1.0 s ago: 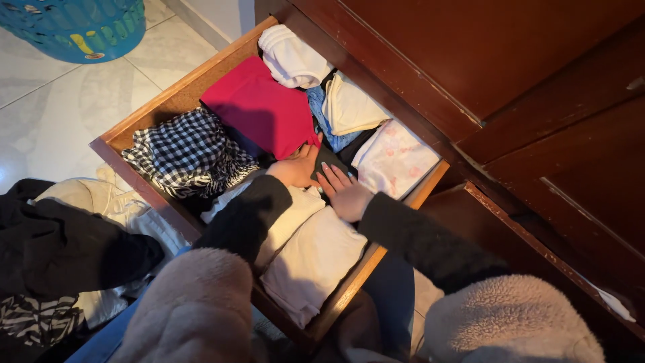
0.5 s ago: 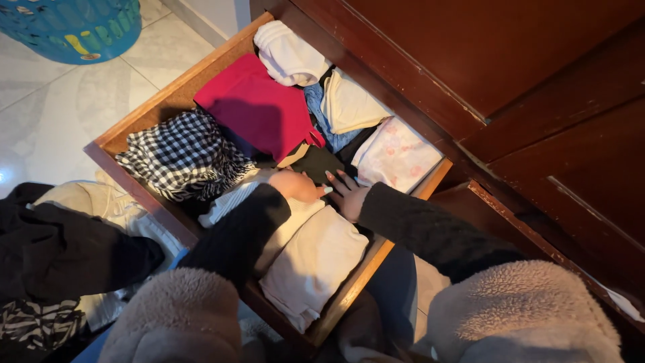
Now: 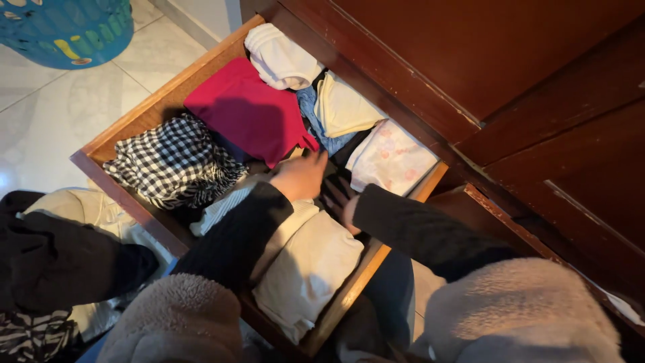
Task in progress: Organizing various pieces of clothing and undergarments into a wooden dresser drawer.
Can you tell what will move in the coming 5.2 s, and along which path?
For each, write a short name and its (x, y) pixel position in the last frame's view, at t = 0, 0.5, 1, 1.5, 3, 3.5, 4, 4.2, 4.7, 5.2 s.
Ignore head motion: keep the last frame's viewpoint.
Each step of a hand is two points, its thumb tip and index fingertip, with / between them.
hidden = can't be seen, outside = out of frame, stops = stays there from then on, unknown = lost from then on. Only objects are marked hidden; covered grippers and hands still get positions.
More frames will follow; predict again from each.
cream strapless bra: (81, 212) (81, 212) (81, 212) (81, 212) outside (134, 267) (164, 159) (221, 158) (273, 143) (314, 130)
loose black garment: (61, 260) (61, 260) (61, 260) (49, 257) (16, 282) stops
left hand: (313, 174)/(318, 157) (303, 182)/(318, 155) (176, 223)/(186, 196) (63, 284)/(14, 297) outside (53, 348)/(70, 262) (75, 195)/(116, 143) (150, 185)/(175, 142) (236, 148)/(264, 120) (270, 126)/(258, 93)
right hand: (352, 198)/(336, 182) (431, 205)/(414, 187) (333, 188)/(316, 174) (111, 311)/(97, 302) (50, 273)/(54, 254) (116, 236)/(109, 202) (241, 221)/(252, 152) (244, 249)/(230, 167) (287, 188)/(296, 134) (351, 184)/(366, 132)

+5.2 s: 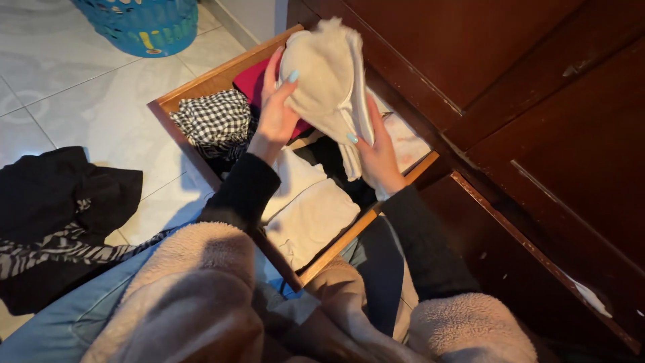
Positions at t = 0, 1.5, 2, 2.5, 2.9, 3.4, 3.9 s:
cream strapless bra: (328, 89) (338, 165) (341, 165) (341, 164) (343, 168) (341, 162) (341, 162)
loose black garment: (61, 197) (61, 197) (61, 197) (61, 197) (61, 197) (61, 197) (65, 212)
left hand: (294, 76)/(288, 53) (313, 162)/(330, 138) (323, 150)/(325, 151) (333, 186)/(338, 139) (333, 187)/(339, 148) (306, 173)/(313, 156) (61, 245)/outside
right hand: (352, 140)/(369, 95) (362, 216)/(355, 201) (345, 219)/(349, 203) (358, 209)/(352, 199) (351, 216)/(356, 216) (366, 206)/(364, 201) (269, 185)/(259, 179)

